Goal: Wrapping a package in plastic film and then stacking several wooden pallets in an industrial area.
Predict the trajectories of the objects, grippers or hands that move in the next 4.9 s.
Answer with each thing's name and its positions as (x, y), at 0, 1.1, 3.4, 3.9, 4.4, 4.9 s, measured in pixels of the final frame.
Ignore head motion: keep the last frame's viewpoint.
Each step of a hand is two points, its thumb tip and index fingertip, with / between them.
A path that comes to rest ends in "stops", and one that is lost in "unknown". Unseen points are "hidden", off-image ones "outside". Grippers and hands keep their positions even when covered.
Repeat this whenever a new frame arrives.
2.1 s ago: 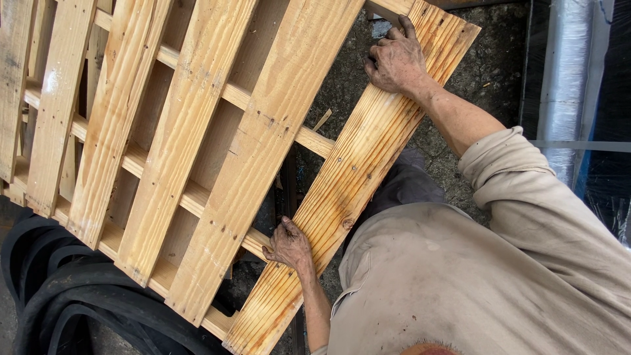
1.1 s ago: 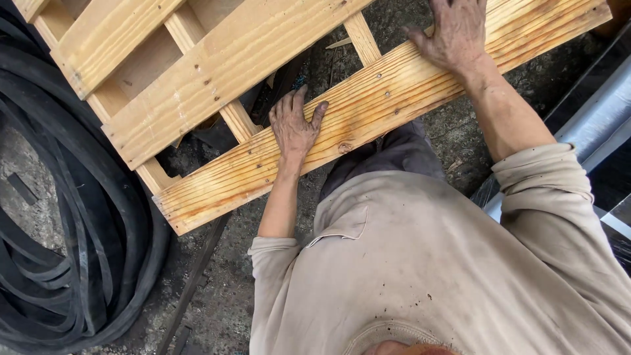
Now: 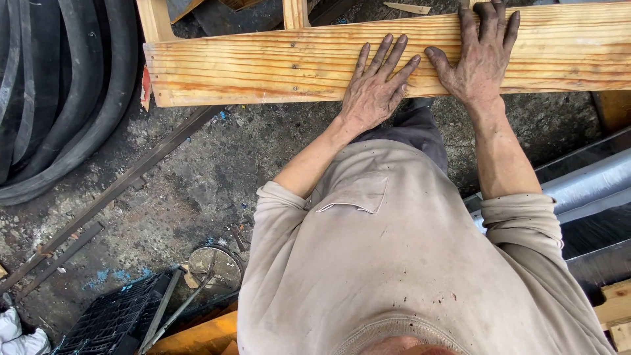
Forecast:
light wooden pallet: (345, 49) (349, 56) (294, 18) (294, 18) outside outside
left hand: (409, 88)/(418, 58) (472, 32)/outside (376, 32)/(370, 25) (391, 59)/(382, 23) (400, 58)/(385, 23) (401, 56)/(384, 28)
right hand: (428, 55)/(466, 4) (441, 53)/(465, 19) unknown

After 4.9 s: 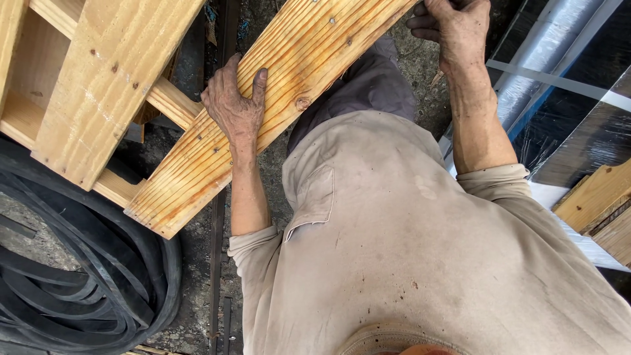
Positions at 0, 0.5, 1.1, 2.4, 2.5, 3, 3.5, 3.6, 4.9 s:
light wooden pallet: (163, 89) (161, 91) (165, 88) (152, 84) (149, 84) (117, 19) outside outside outside
right hand: outside outside outside (319, 65)/(323, 54) (308, 74)/(304, 59) (351, 15)/(328, 15) outside outside (339, 6)/outside

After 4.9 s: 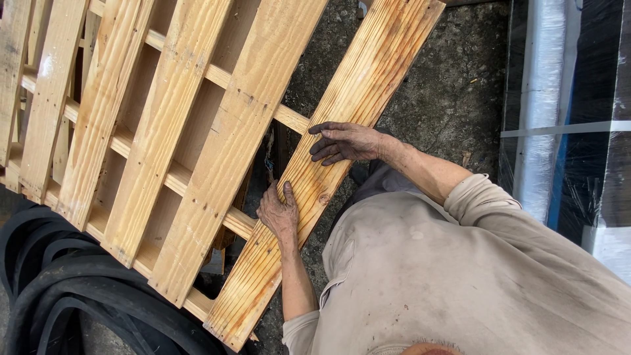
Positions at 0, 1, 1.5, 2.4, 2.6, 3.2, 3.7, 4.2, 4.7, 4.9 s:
right hand: (325, 131)/(310, 132) (325, 131)/(308, 134) (325, 130)/(308, 132) (332, 147)/(323, 142) (331, 147)/(322, 142) (333, 145)/(323, 143) (333, 145)/(323, 144) (331, 147)/(323, 144) (312, 148)/(306, 125) (313, 148)/(307, 126)

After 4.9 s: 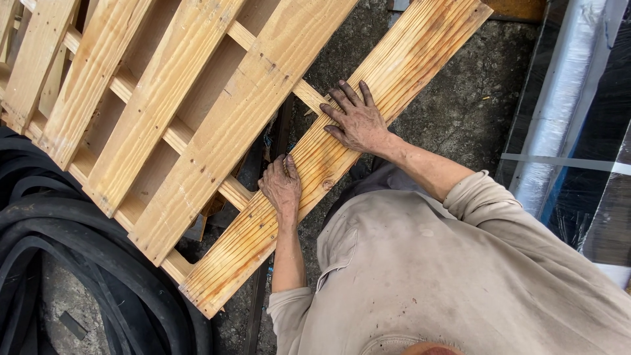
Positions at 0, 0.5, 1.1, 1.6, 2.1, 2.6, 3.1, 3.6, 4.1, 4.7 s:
light wooden pallet: (205, 106) (231, 120) (249, 127) (246, 129) (236, 126) (227, 119) (234, 118) (246, 100) (205, 94) (212, 82)
left hand: (289, 157)/(282, 156) (285, 159)/(283, 160) (285, 160)/(283, 162) (286, 157)/(287, 166) (298, 160)/(286, 161) (295, 160)/(287, 164) (285, 157)/(288, 164) (285, 155)/(284, 160) (303, 151)/(287, 152) (301, 152)/(286, 154)
right hand: (326, 130)/(324, 106) (320, 116)/(325, 96) (327, 97)/(342, 95) (333, 88)/(344, 84) (333, 85)/(343, 81) (329, 88)/(347, 75) (327, 89)/(343, 82) (315, 98)/(335, 96) stops

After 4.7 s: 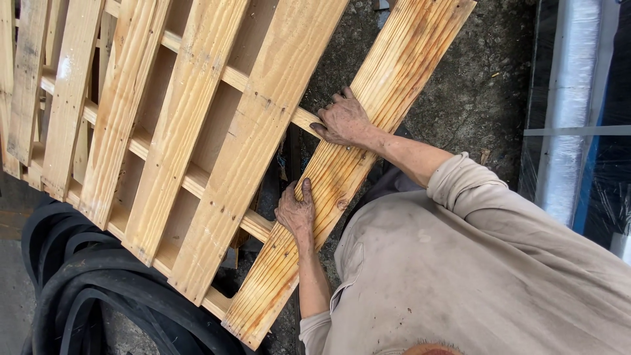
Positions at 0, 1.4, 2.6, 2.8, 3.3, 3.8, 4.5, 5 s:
light wooden pallet: (212, 133) (215, 160) (209, 151) (209, 151) (210, 150) (207, 149) (229, 138) (232, 143)
left hand: (308, 180)/(294, 183) (295, 182)/(295, 184) (295, 181)/(292, 185) (295, 181)/(294, 185) (294, 181)/(294, 185) (297, 181)/(296, 184) (295, 181)/(293, 196) (293, 182)/(292, 196)
right hand: (313, 128)/(331, 122) (313, 126)/(329, 116) (314, 124)/(328, 116) (314, 124)/(328, 117) (314, 124)/(328, 117) (316, 125)/(329, 120) (318, 145)/(331, 136) (316, 146)/(328, 135)

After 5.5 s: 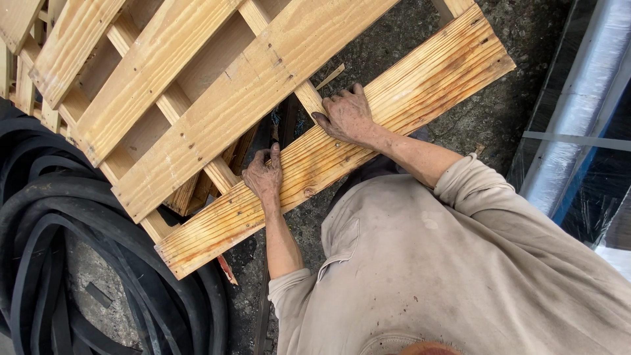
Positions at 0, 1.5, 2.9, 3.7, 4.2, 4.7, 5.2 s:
light wooden pallet: (232, 84) (223, 62) (227, 63) stops

